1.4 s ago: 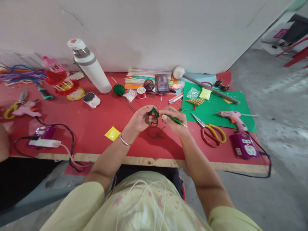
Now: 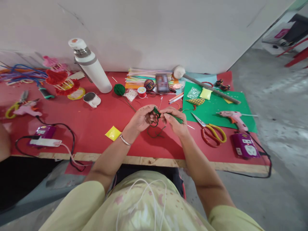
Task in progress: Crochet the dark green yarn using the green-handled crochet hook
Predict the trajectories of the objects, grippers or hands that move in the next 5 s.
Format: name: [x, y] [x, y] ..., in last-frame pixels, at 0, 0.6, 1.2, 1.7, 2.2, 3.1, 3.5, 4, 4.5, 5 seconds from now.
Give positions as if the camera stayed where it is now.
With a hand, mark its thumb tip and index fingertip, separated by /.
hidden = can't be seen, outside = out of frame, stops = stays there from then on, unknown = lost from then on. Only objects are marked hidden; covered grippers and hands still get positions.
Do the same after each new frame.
green-handled crochet hook: [177, 119] [177, 120] [174, 119] [178, 118] [191, 123] [207, 96] [186, 84] [200, 81] [207, 80] [206, 81]
dark green yarn crochet piece: [156, 114] [156, 114] [157, 110] [161, 114] [170, 117] [178, 97] [166, 86] [178, 79] [182, 78] [182, 79]
left hand: [155, 107]/[155, 109] [156, 107]/[155, 109] [157, 106]/[156, 109] [161, 112]/[162, 111] [168, 116]/[167, 116] [162, 97]/[156, 101] [146, 79]/[140, 65] [142, 81]/[124, 40] [151, 77]/[141, 54] [165, 90]/[162, 70]
right hand: [165, 115]/[161, 112] [164, 115]/[160, 113] [163, 114]/[161, 109] [168, 111]/[162, 117] [183, 113]/[172, 123] [197, 84]/[182, 105] [180, 74]/[171, 92] [192, 69]/[181, 89] [201, 66]/[186, 88] [201, 66]/[185, 87]

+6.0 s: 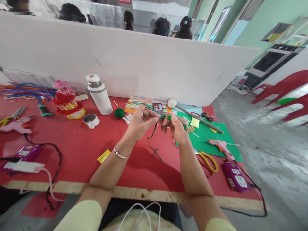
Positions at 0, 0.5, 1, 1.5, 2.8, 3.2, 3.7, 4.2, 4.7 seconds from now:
right hand: [173, 115]/[163, 124] [172, 115]/[163, 125] [172, 115]/[164, 125] [169, 115]/[160, 123] [169, 120]/[162, 126] [170, 118]/[162, 125] [170, 116]/[162, 123] stops

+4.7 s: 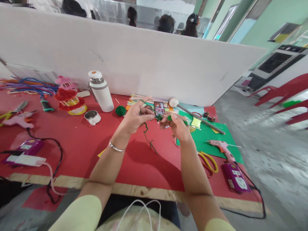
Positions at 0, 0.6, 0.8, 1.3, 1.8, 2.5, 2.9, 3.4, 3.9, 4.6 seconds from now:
left hand: [156, 118]/[151, 97] [156, 117]/[151, 97] [156, 117]/[151, 98] [154, 116]/[150, 95] [154, 115]/[149, 94] [154, 115]/[150, 95] [153, 115]/[148, 93] [153, 115]/[148, 93] [154, 115]/[150, 93] [151, 116]/[148, 92]
right hand: [171, 114]/[163, 120] [170, 115]/[163, 121] [169, 117]/[162, 122] [167, 117]/[161, 126] [167, 118]/[161, 127] [165, 119]/[160, 127] [167, 117]/[161, 126] [166, 118]/[160, 127] [166, 118]/[161, 127] [166, 116]/[160, 124]

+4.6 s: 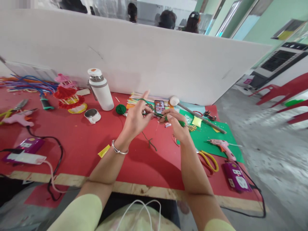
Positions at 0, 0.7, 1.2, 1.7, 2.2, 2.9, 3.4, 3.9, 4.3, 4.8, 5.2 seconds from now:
green-handled crochet hook: [175, 121] [175, 122] [175, 122] [175, 122] [173, 124] [176, 121] [178, 120] [177, 121] [175, 119] [186, 110] [186, 111]
left hand: [151, 114]/[148, 90] [152, 113]/[150, 90] [152, 114]/[149, 90] [153, 113]/[148, 90] [153, 114]/[150, 92] [159, 114]/[153, 92] [160, 116]/[154, 95] [157, 112]/[153, 99] [154, 111]/[151, 97] [157, 111]/[156, 106] [159, 113]/[157, 108]
right hand: [167, 115]/[161, 123] [168, 115]/[161, 124] [168, 115]/[162, 124] [167, 115]/[160, 124] [166, 116]/[159, 121] [169, 113]/[161, 122] [172, 112]/[163, 113] [168, 115]/[163, 116] [166, 114]/[165, 114] [184, 112]/[193, 106] [185, 110]/[188, 106]

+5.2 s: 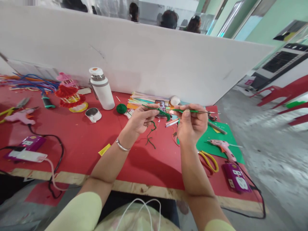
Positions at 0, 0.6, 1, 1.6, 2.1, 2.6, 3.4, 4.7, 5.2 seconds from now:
green-handled crochet hook: [188, 111] [187, 111] [179, 117] [178, 119] [178, 120] [180, 119] [183, 122] [179, 126] [178, 126]
dark green yarn crochet piece: [164, 114] [164, 115] [164, 118] [162, 120] [162, 119] [162, 118] [161, 120] [158, 117] [158, 116]
left hand: [161, 112]/[158, 107] [162, 113]/[158, 109] [163, 114]/[160, 112] [163, 112]/[160, 112] [165, 113]/[162, 114] unknown
right hand: [186, 110]/[189, 106] [183, 111]/[187, 107] [183, 109]/[175, 114] [176, 110]/[169, 116] [172, 108]/[166, 121] [176, 108]/[168, 118] [171, 115]/[165, 120] [167, 117]/[161, 125] [165, 117]/[161, 125]

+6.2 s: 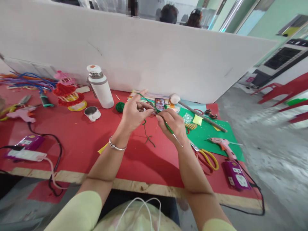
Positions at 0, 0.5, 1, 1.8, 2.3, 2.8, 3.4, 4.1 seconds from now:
green-handled crochet hook: [168, 126] [171, 126] [176, 127] [175, 127] [175, 126] [171, 125] [170, 126] [173, 129]
left hand: [156, 110]/[149, 91] [154, 111]/[150, 91] [154, 111]/[150, 92] [154, 111]/[151, 93] [155, 111]/[152, 93] [158, 110]/[152, 93] [156, 115]/[158, 103] [154, 119]/[159, 106]
right hand: [158, 118]/[155, 117] [163, 116]/[158, 119] [166, 115]/[159, 120] [165, 116]/[159, 120] [165, 115]/[159, 120] [163, 115]/[159, 119] [158, 124]/[157, 119] [162, 127]/[158, 122]

